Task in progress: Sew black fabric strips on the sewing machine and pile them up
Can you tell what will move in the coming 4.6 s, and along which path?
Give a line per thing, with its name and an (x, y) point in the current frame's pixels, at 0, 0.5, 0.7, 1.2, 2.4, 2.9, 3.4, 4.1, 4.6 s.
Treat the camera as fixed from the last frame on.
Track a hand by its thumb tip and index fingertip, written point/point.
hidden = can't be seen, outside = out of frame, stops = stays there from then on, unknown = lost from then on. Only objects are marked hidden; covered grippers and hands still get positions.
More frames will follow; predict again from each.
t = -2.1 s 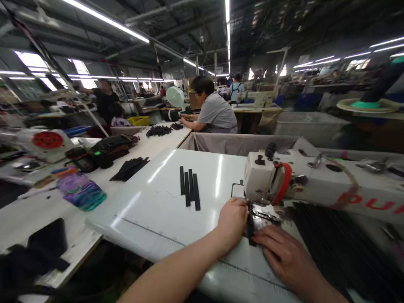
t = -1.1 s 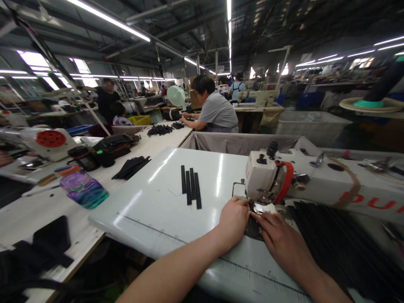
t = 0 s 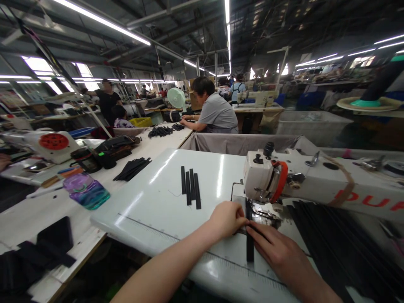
black fabric strip: (250, 231) (251, 231) (252, 229) (251, 225) (250, 210) (250, 211) (250, 210) (242, 185) (228, 207)
left hand: (248, 223)/(244, 219) (251, 221)/(249, 224) (251, 218)/(249, 223) (250, 213)/(252, 214) (249, 216)/(252, 210) (249, 215)/(252, 211) (249, 215)/(252, 207) (246, 201)/(247, 202) (236, 209)/(236, 205)
right hand: (261, 238)/(247, 228) (262, 238)/(248, 228) (261, 236)/(249, 227) (264, 235)/(251, 229) (262, 227)/(252, 214) (261, 227)/(252, 215) (261, 227)/(252, 215) (301, 228)/(302, 226) (300, 233)/(302, 237)

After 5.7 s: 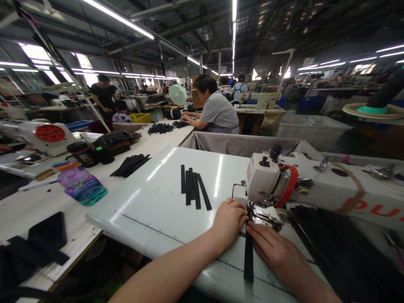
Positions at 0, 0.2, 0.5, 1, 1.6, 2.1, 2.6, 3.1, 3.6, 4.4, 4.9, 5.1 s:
black fabric strip: (204, 192) (204, 192) (204, 192) (204, 192) (204, 192) (204, 192) (204, 192) (203, 188) (183, 181) stops
black fabric strip: (249, 246) (252, 247) (252, 246) (253, 243) (253, 232) (251, 217) (251, 213) (251, 210) (249, 206) (252, 238) stops
left hand: (249, 216)/(250, 220) (250, 218)/(250, 224) (251, 218)/(251, 222) (250, 215)/(249, 224) (250, 214)/(252, 217) (250, 213)/(252, 219) (252, 213)/(254, 219) (223, 198)/(226, 190) (244, 200)/(250, 198) (250, 222)/(251, 225) stops
right hand: (261, 241)/(247, 229) (261, 241)/(249, 229) (259, 240)/(249, 228) (259, 238)/(249, 226) (266, 243)/(256, 246) (265, 232)/(252, 224) (263, 229)/(253, 218) (264, 229)/(254, 220) (265, 229)/(255, 220) (259, 234)/(250, 225) (260, 236)/(252, 229) (261, 236)/(251, 228)

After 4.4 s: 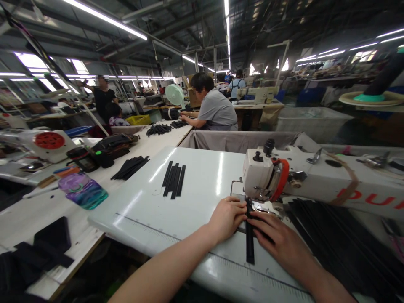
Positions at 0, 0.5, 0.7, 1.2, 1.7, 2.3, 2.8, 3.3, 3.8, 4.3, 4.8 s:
black fabric strip: (249, 232) (250, 233) (250, 233) (250, 226) (249, 214) (249, 207) (248, 206) (246, 204) (212, 181) (186, 182) (186, 182)
black fabric strip: hidden hidden hidden hidden hidden hidden hidden hidden (301, 247) (246, 251) (252, 241)
left hand: (248, 217)/(249, 220) (249, 217)/(248, 221) (248, 215)/(249, 220) (248, 212)/(250, 216) (247, 212)/(252, 213) (249, 213)/(251, 214) (248, 212)/(250, 213) (247, 211)/(248, 214) (219, 191)/(220, 196) (248, 211)/(248, 204) (247, 214)/(247, 218)
right hand: (257, 229)/(248, 220) (258, 231)/(250, 224) (259, 231)/(250, 223) (260, 228)/(250, 221) (260, 229)/(252, 227) (258, 222)/(251, 213) (259, 222)/(250, 213) (265, 226)/(255, 220) (289, 236)/(297, 244) (253, 236)/(241, 227) (259, 236)/(248, 225)

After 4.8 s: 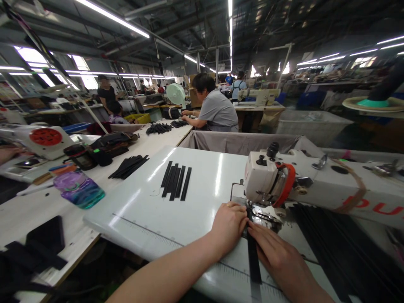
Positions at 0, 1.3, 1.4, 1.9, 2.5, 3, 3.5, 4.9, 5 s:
black fabric strip: (252, 247) (252, 245) (252, 245) (253, 245) (253, 241) (250, 223) (250, 214) (246, 213) (246, 237)
left hand: (248, 219)/(248, 222) (247, 215)/(248, 223) (247, 216)/(248, 224) (246, 215)/(249, 223) (248, 214)/(250, 221) (248, 215)/(251, 220) (250, 215)/(251, 220) (242, 208)/(238, 214) (246, 219)/(247, 224)
right hand: (261, 241)/(249, 230) (259, 240)/(246, 227) (259, 240)/(247, 228) (259, 239)/(247, 227) (267, 238)/(251, 231) (267, 240)/(253, 238) (264, 229)/(253, 220) (261, 233)/(249, 222) (259, 234)/(248, 224)

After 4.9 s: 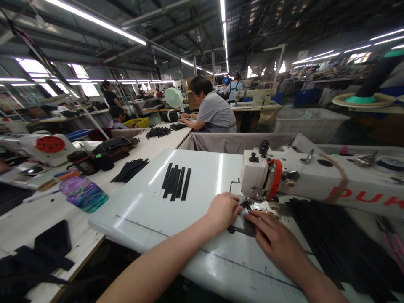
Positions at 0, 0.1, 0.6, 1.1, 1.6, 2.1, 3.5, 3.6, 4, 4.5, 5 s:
black fabric strip: (244, 209) (244, 232) (249, 233) (250, 232) (248, 218) (247, 208) (247, 203) (240, 183) (202, 184) (202, 187) (202, 187)
black fabric strip: hidden hidden hidden hidden hidden hidden hidden hidden (295, 234) (254, 249) (250, 241)
left hand: (240, 205)/(237, 211) (244, 215)/(245, 219) (247, 219)/(246, 221) (247, 217)/(249, 216) (245, 214)/(249, 212) (247, 213)/(251, 212) (244, 204)/(246, 208) (243, 199)/(247, 201) (213, 192)/(215, 197) (241, 205)/(241, 204) (247, 215)/(248, 220)
right hand: (258, 227)/(247, 217) (256, 228)/(246, 219) (255, 227)/(247, 219) (256, 226)/(247, 219) (257, 232)/(251, 233) (255, 223)/(249, 214) (270, 225)/(263, 217) (290, 227)/(288, 224) (291, 233)/(299, 244) (259, 233)/(241, 226) (259, 233)/(245, 221)

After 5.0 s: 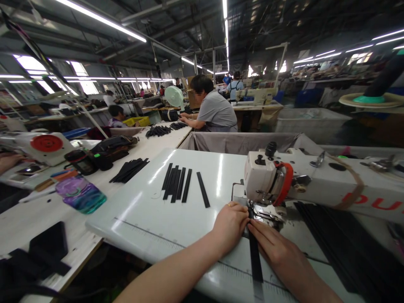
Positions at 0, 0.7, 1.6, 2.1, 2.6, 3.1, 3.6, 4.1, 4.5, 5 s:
black fabric strip: (203, 189) (203, 189) (203, 189) (203, 189) (203, 189) (203, 189) (185, 184) (182, 186) stops
black fabric strip: (254, 247) (255, 240) (251, 222) (251, 212) (252, 212) (250, 213) (250, 211) (230, 191) (249, 233) (253, 238)
left hand: (250, 219)/(252, 224) (252, 218)/(252, 221) (250, 214)/(253, 218) (251, 214)/(253, 219) (251, 215)/(254, 219) (252, 217)/(257, 221) (190, 190)/(190, 182) (237, 195)/(233, 197) (248, 218)/(252, 218) (249, 221)/(252, 222)
right hand: (263, 238)/(248, 225) (262, 235)/(249, 223) (265, 237)/(255, 236) (262, 226)/(253, 219) (263, 228)/(253, 218) (261, 230)/(254, 218) (260, 228)/(253, 217) (263, 229)/(254, 221) (263, 231)/(251, 222) (262, 234)/(252, 226)

